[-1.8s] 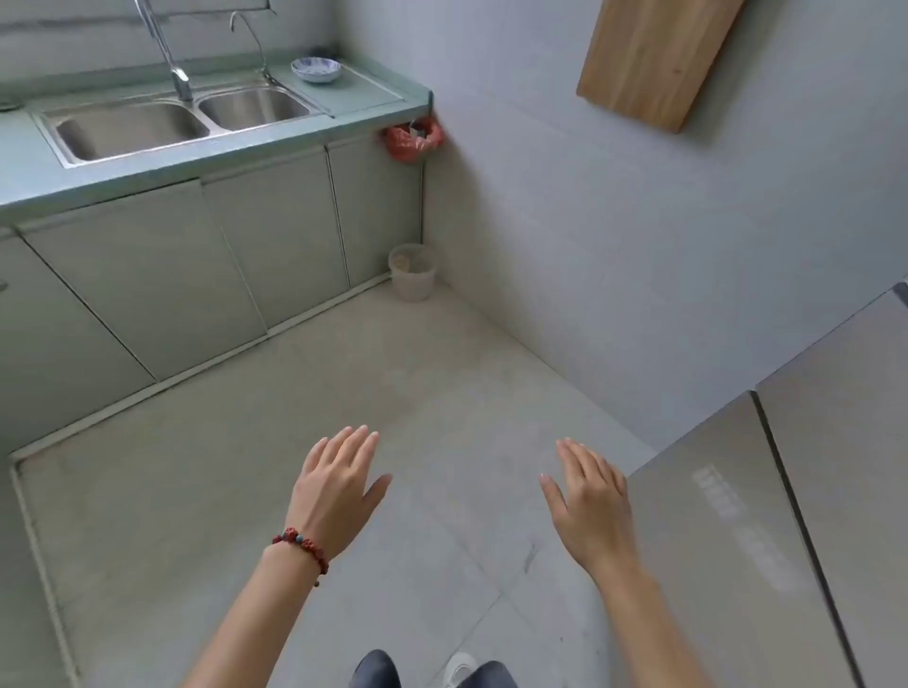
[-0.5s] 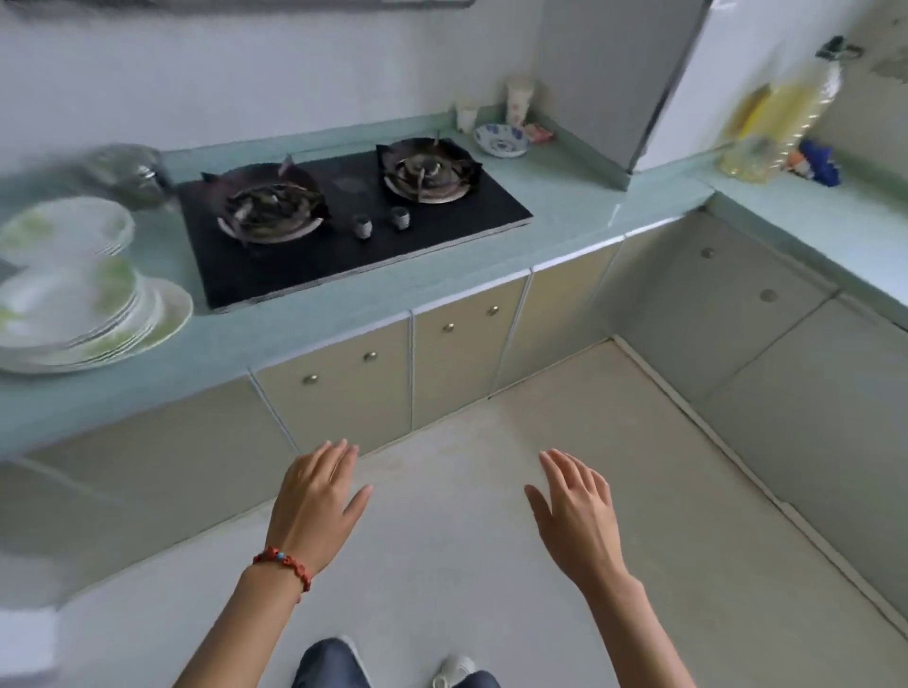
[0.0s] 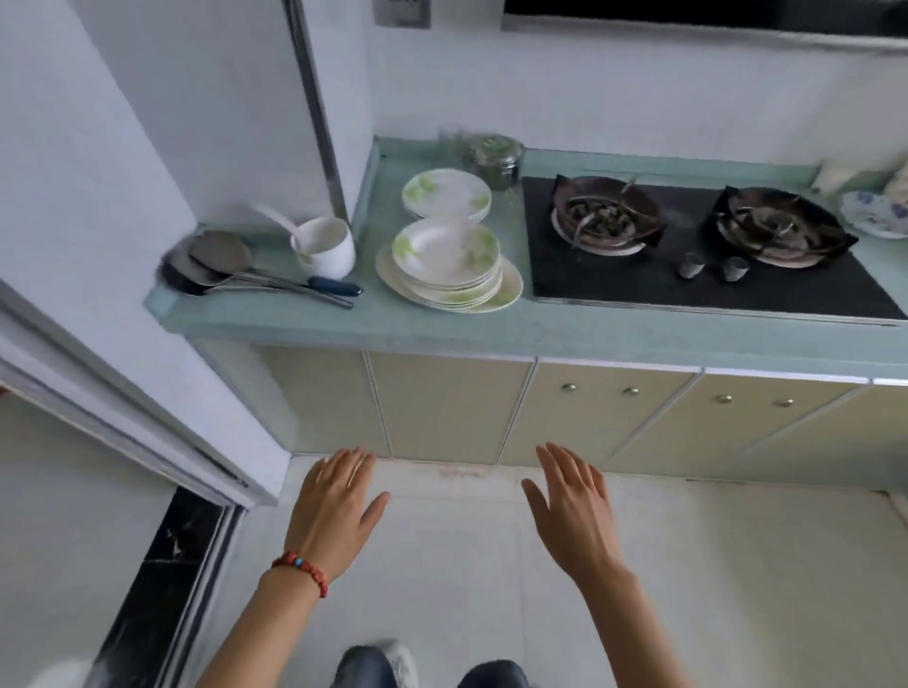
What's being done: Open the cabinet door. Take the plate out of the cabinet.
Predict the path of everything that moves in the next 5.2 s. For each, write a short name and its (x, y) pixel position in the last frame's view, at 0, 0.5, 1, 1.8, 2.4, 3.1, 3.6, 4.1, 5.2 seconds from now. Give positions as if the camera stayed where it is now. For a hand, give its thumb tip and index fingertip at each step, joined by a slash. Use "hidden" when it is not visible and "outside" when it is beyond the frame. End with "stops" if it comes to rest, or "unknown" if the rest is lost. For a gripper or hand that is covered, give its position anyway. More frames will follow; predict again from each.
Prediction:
left cabinet door: (324, 401) (324, 401) (324, 401) (323, 401) (270, 424) (244, 446) (230, 450) (216, 466) (216, 466)
right cabinet door: (447, 409) (447, 409) (447, 409) (452, 390) (470, 416) (483, 452) (506, 467) (553, 506) (553, 506)
left hand: (386, 467)/(361, 488) (311, 410)/(297, 434) (338, 365)/(327, 379) (345, 352)/(342, 333) (302, 417)/(299, 415) (208, 473)/(206, 471) (144, 491)/(142, 490) (241, 499)/(236, 466) (394, 443)/(392, 428)
right hand: (525, 476)/(540, 440) (423, 422)/(434, 396) (405, 380)/(414, 366) (385, 355)/(382, 346) (390, 416)/(390, 426) (445, 480)/(446, 493) (498, 515)/(509, 515) (406, 517)/(432, 498) (451, 453)/(462, 443)

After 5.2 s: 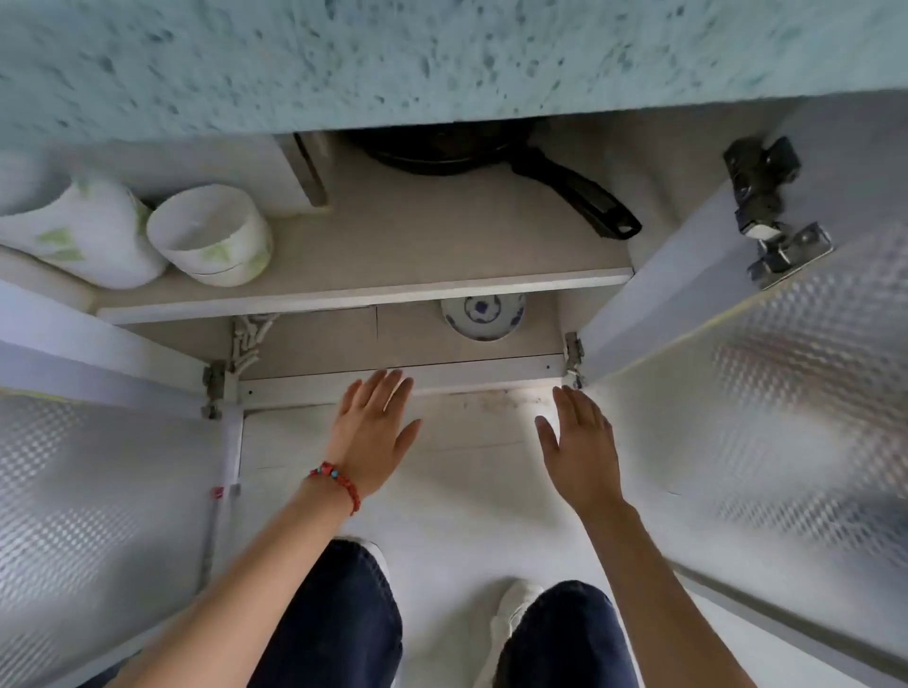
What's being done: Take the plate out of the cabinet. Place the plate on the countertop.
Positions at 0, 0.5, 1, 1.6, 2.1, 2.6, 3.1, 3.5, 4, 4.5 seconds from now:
blue and white floral plate: (482, 311) (482, 311) (478, 313) (476, 330) (479, 373) (496, 449) (526, 592) outside hidden hidden
left hand: (416, 418)/(403, 383) (441, 340)/(428, 315) (446, 304)/(447, 299) (448, 328)/(446, 315) (442, 372)/(441, 357) (441, 443)/(448, 423) (434, 544)/(446, 516) outside unknown
right hand: (542, 419)/(558, 392) (520, 338)/(532, 321) (514, 310)/(513, 304) (517, 334)/(511, 323) (524, 380)/(523, 367) (549, 454)/(551, 437) (589, 591)/(594, 561) outside unknown

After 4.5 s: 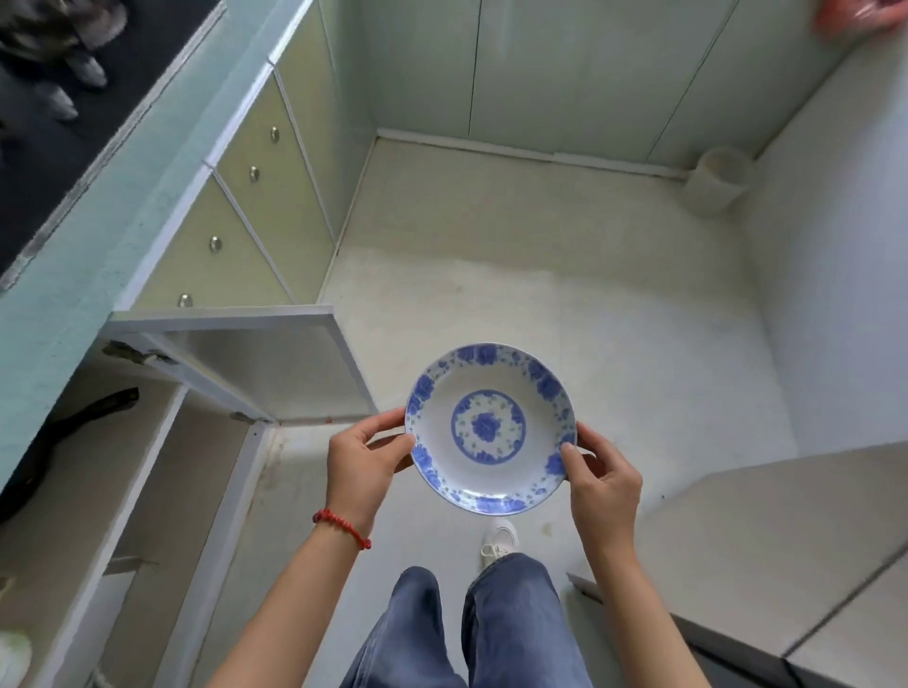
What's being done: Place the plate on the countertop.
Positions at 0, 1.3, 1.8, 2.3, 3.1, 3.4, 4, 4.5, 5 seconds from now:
blue and white floral plate: (490, 428) (639, 62) outside outside outside outside outside outside outside
left hand: (412, 438)/(413, 409) (580, 74)/(582, 52) outside outside outside outside outside outside outside
right hand: (565, 447)/(567, 419) (685, 87)/(688, 71) (696, 4)/outside outside outside outside outside outside outside

